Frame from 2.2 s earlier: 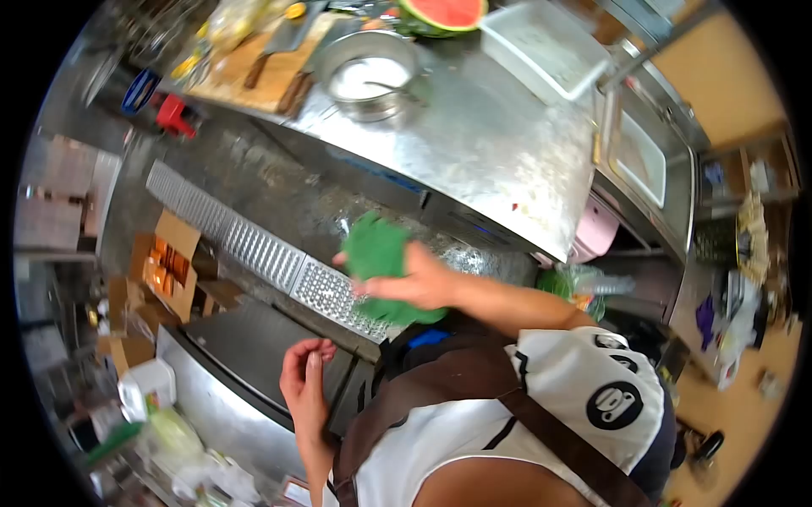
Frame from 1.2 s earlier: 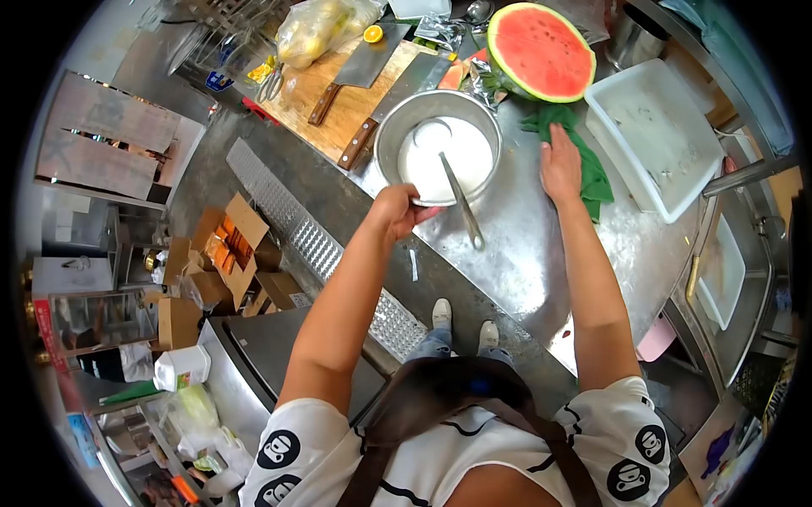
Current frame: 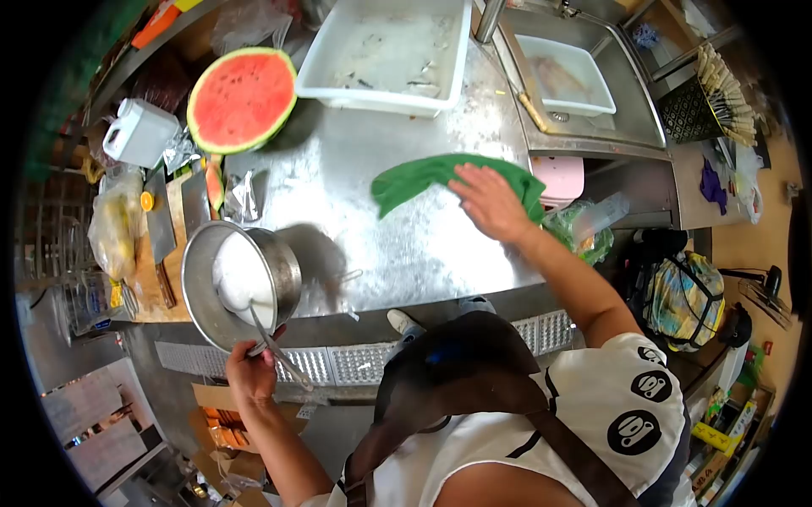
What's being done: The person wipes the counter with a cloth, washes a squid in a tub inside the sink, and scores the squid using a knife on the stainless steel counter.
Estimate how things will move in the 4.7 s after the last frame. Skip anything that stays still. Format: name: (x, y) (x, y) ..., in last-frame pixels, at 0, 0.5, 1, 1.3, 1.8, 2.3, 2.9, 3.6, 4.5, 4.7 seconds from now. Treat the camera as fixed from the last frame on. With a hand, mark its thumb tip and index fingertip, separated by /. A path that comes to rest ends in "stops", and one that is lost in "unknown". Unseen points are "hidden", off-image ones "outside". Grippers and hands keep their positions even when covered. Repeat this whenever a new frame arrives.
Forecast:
green cloth: (454, 180) (503, 90) (469, 254) (483, 255) (599, 132) (545, 70) (553, 83) (545, 94) (572, 85) (566, 101)
steel pot of white liquid with ladle: (239, 284) (269, 249) (263, 232) stops
left hand: (250, 339)/(262, 325) (270, 296)/(277, 288) (342, 288)/(320, 278) (393, 301)/(370, 281) (510, 216)/(503, 194) (596, 97)/(585, 88) (536, 74)/(539, 74) (555, 75)/(537, 86) (566, 76)/(561, 87) (565, 84)/(562, 96)
right hand: (467, 205)/(455, 182) (477, 86)/(467, 72) (453, 303)/(436, 280) (510, 282)/(487, 274) (621, 112)/(617, 99) (549, 83)/(540, 73) (563, 69)/(563, 58) (560, 92)/(558, 83) (573, 72)/(574, 69) (574, 91)/(571, 77)

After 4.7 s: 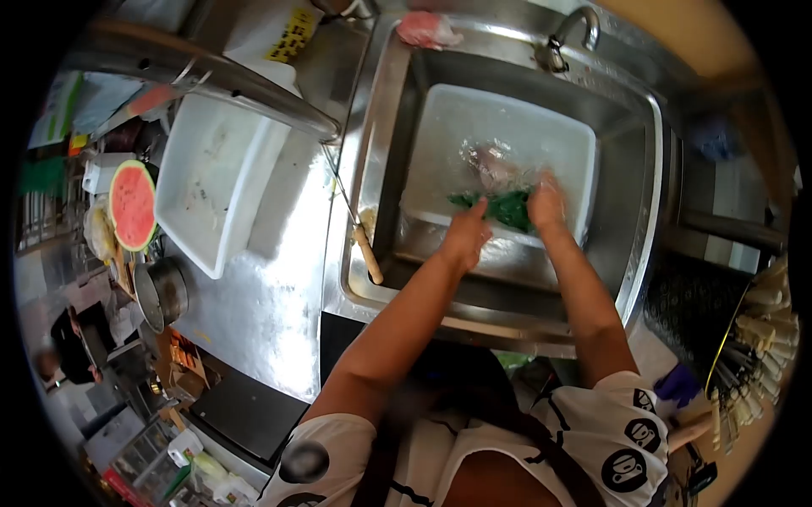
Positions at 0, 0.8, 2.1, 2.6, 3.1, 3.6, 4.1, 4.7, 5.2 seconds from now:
green cloth: (502, 208) (520, 212) (281, 242) (290, 233) (298, 185) stops
metal skewer with wooden handle: (359, 231) (359, 231) (471, 320) hidden hidden hidden hidden hidden hidden
raw squid: (495, 167) (495, 167) (495, 167) (495, 167) (495, 167) (500, 189) (511, 175) (507, 162) (507, 162)
pair of bamboo sticks: hidden hidden hidden hidden hidden hidden (515, 172) (497, 149) (499, 155)
left hand: (481, 200)/(484, 207) (526, 233)/(533, 221) (285, 269)/(246, 247) (302, 277)/(256, 249) (311, 248)/(264, 226) (378, 324)/(369, 300) (503, 197)/(501, 194) (511, 166)/(515, 165) (511, 159)/(513, 165)
right hand: (532, 191)/(539, 168) (550, 194)/(496, 175) (469, 356)/(475, 318) unknown

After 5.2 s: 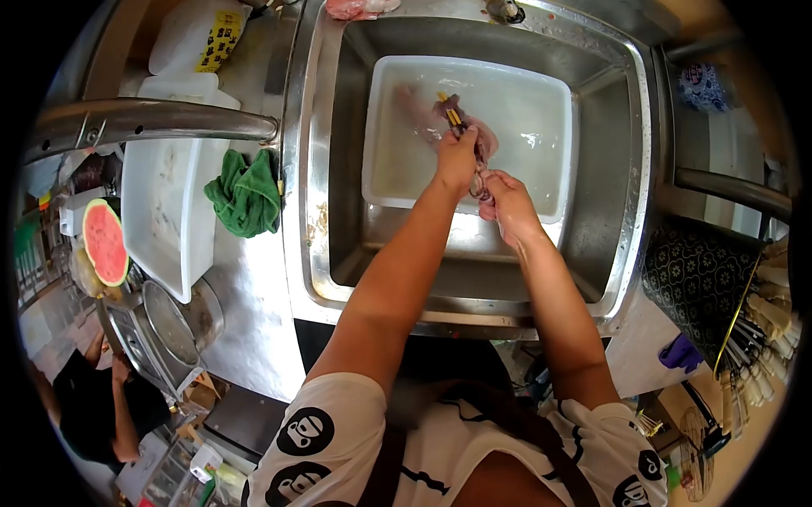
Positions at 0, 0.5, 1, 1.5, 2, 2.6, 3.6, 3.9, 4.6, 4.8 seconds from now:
raw squid: (467, 131) (463, 115) (464, 121) (468, 125) (468, 135) (435, 114) (438, 125) (443, 128) (435, 117) (445, 126)
pair of bamboo sticks: (457, 124) (454, 111) (454, 110) (472, 125) (461, 132) (458, 216) (474, 177) (552, 378) hidden hidden
left hand: (473, 126)/(476, 132) (454, 108)/(463, 109) (464, 116)/(470, 118) (466, 136)/(478, 152) (469, 152)/(476, 153) (442, 132)/(446, 130) (457, 131)/(460, 141) (434, 111)/(432, 122) (450, 144)/(447, 149) (461, 142)/(466, 144)
right hand: (486, 171)/(477, 181) (509, 159)/(511, 161) (467, 164)/(465, 182) (473, 178)/(469, 194) (461, 181)/(454, 191) (467, 268)/(466, 295) (477, 229)/(470, 252) (525, 411)/(520, 413) (511, 367)/(512, 346) (514, 231)/(514, 228)

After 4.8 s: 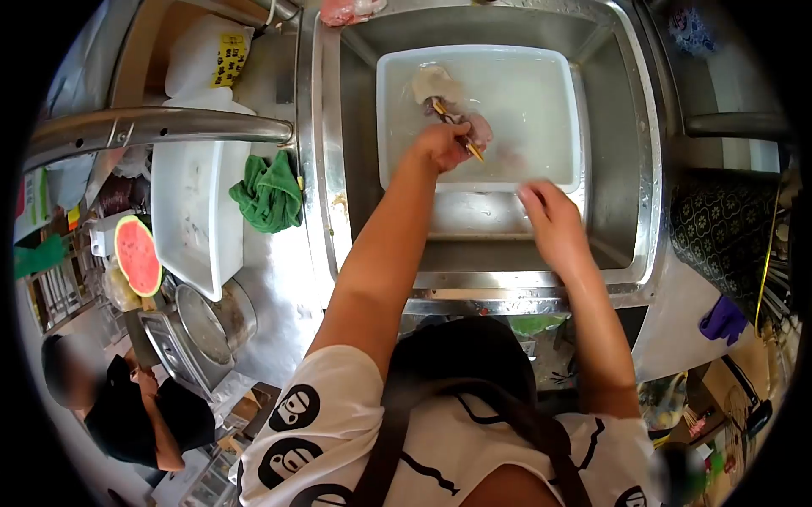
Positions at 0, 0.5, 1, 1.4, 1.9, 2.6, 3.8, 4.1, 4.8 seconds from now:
raw squid: (449, 109) (449, 106) (457, 119) (443, 98) (453, 108) (466, 119) (471, 153) (475, 143) (377, 180)
pair of bamboo sticks: (458, 131) (456, 121) (463, 149) (485, 211) (566, 349) hidden hidden hidden hidden
left hand: (467, 122)/(472, 124) (480, 143)/(487, 153) (460, 108)/(472, 121) (463, 96)/(455, 90) (456, 125)/(453, 108) (452, 161)/(452, 138) (464, 159)/(451, 150) (448, 135)/(444, 139) (344, 163)/(380, 168)
right hand: (524, 193)/(527, 192) (471, 156)/(469, 170) (467, 173)/(470, 193) (517, 285)/(514, 306) (555, 373)/(553, 382) (478, 133)/(483, 95) (460, 158)/(453, 150) (479, 128)/(478, 131) (404, 186)/(400, 174)

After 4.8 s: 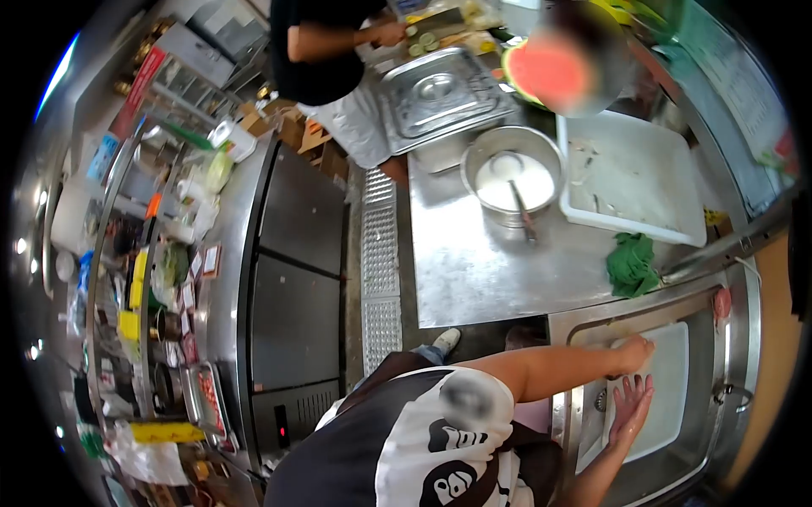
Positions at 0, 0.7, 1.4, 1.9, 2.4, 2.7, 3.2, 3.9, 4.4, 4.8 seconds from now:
raw squid: (631, 349) (566, 277) (511, 282) stops
left hand: (658, 341)/(644, 356) (542, 307)/(545, 278) (326, 304)/(322, 289) (320, 254)/(322, 255) (362, 257)/(365, 248) (380, 255)/(380, 254) (360, 178)/(363, 178) (373, 180)/(374, 182) (382, 101)/(385, 99) (404, 80)/(405, 71)
right hand: (652, 390)/(646, 376) (575, 276)/(589, 266) (511, 280)/(515, 284) (437, 276)/(440, 288) (500, 316)/(511, 306) (533, 336)/(530, 340) (591, 282)/(619, 271) (522, 298)/(520, 300) (509, 292)/(516, 292) (488, 267)/(490, 275)

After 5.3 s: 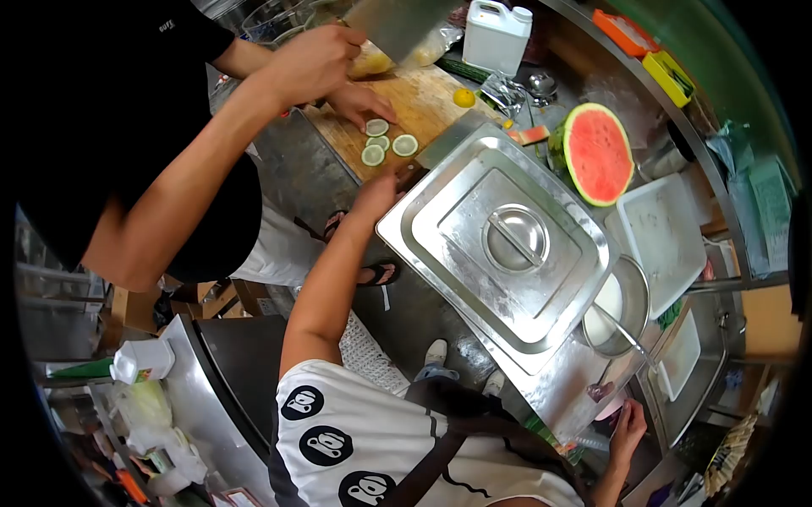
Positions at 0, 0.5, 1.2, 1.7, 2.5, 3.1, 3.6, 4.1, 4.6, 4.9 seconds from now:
cleaver with riveted wooden handle: (438, 150) (393, 173) (394, 365) (428, 432) (430, 479) (355, 469) (289, 505) outside outside hidden
rectangular steel pan lid: (505, 243) (505, 243) (505, 243) (505, 243) (505, 243) (557, 196) (512, 200) (507, 288) (523, 289) hidden
left hand: (406, 187)/(399, 170) (351, 239)/(335, 223) (340, 408)/(325, 400) (398, 474)/(389, 466) outside outside/(360, 506) outside outside outside outside
right hand: (628, 404)/(624, 404) (627, 416)/(624, 412) (604, 445)/(604, 440) (559, 452)/(553, 448) (588, 337)/(594, 319) (560, 202)/(562, 184) (525, 198)/(527, 186) (542, 253)/(556, 231) (601, 338)/(601, 326) (517, 461)/(516, 456)

